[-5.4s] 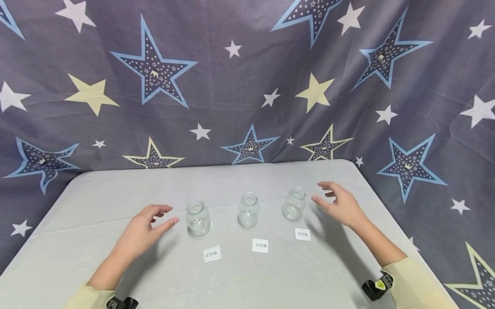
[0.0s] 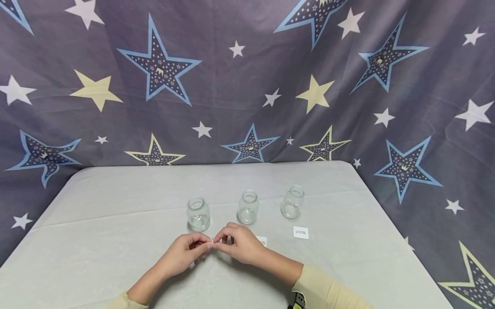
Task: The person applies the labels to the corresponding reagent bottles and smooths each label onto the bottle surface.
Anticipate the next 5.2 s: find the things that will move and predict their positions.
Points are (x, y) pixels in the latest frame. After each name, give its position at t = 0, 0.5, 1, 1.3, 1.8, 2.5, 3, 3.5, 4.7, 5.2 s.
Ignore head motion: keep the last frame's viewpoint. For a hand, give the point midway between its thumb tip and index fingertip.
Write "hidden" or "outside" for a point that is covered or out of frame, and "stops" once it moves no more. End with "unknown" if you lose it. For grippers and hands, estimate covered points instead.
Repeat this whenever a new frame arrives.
white printed label: (213, 241) (215, 242) (217, 243) (219, 243) (220, 241) (222, 235) (226, 233) stops
right hand: (209, 243) (211, 243) (216, 241) (218, 240) (221, 237) (226, 232) (230, 230) stops

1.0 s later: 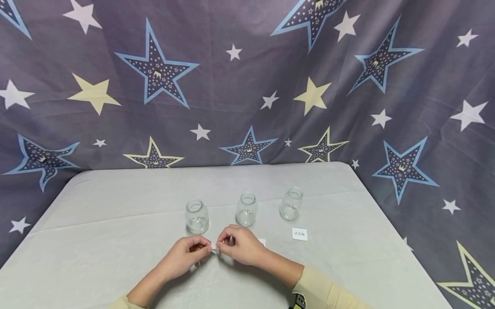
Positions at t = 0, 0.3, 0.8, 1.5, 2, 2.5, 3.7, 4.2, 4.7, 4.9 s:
white printed label: (216, 245) (218, 245) (218, 243) (221, 237) (224, 235) (228, 235) (228, 235) (227, 236) (224, 236) (221, 236)
right hand: (214, 244) (217, 242) (219, 239) (225, 235) (229, 232) (232, 231) (232, 232) (231, 232) (228, 232) (225, 233)

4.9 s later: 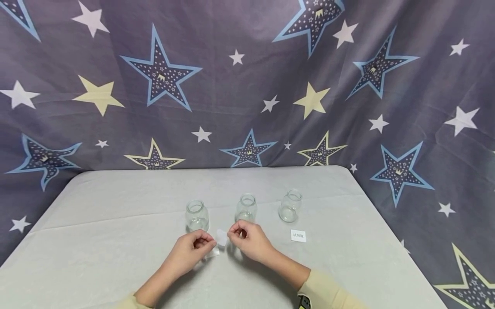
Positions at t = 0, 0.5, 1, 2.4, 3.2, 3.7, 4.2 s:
white printed label: (221, 237) (217, 243) (217, 242) (213, 236) (202, 231) (199, 228) (197, 227)
left hand: (210, 241) (211, 238) (210, 237) (204, 237) (195, 234) (190, 232) (188, 231)
right hand: (225, 234) (219, 239) (216, 240) (216, 232) (207, 230) (203, 228) (201, 226)

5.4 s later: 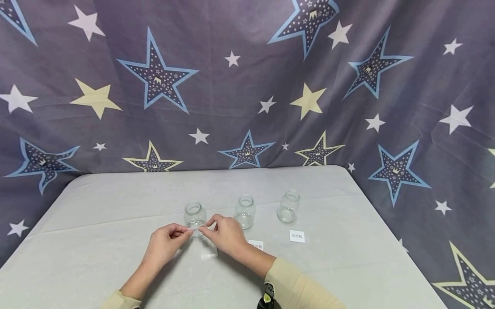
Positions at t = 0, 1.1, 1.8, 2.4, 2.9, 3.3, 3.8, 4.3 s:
left hand: (186, 231) (183, 222) (183, 219) (183, 224) (181, 232) (195, 240) (211, 240) (227, 243)
right hand: (199, 226) (196, 216) (198, 215) (199, 216) (204, 220) (213, 229) (228, 233) (242, 236)

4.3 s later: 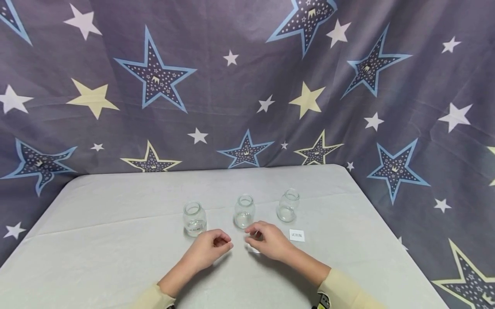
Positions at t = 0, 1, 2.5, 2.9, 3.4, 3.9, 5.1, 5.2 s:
white printed label: hidden (255, 246) (254, 240) (250, 236) (249, 239) (250, 238) (253, 229) (254, 229)
left hand: (227, 243) (241, 248) (242, 246) (242, 242) (243, 240) (243, 237) stops
right hand: (242, 236) (249, 245) (250, 235) (247, 236) (243, 238) (247, 235) (255, 228) (256, 228)

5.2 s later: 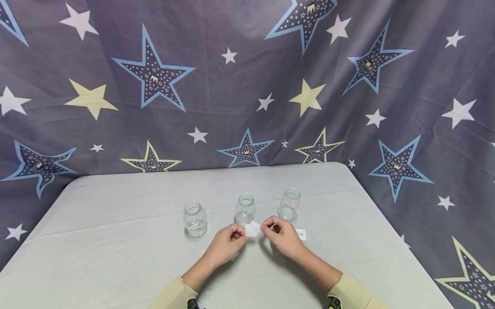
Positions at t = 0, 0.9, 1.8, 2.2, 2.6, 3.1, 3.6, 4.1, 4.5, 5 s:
white printed label: (255, 228) (262, 223) (265, 218) (265, 220) (263, 223) (260, 225) (255, 225) (253, 227) (251, 229) (249, 230)
glossy label backing paper: (250, 232) (252, 229) (256, 233) (254, 241) stops
left hand: (241, 237) (241, 236) (243, 240) (243, 246) (243, 248) (243, 244) (246, 232) (247, 225) (245, 226) (243, 228)
right hand: (257, 227) (264, 222) (269, 218) (269, 220) (267, 222) (264, 224) (258, 225) (251, 227) (248, 230) (246, 232)

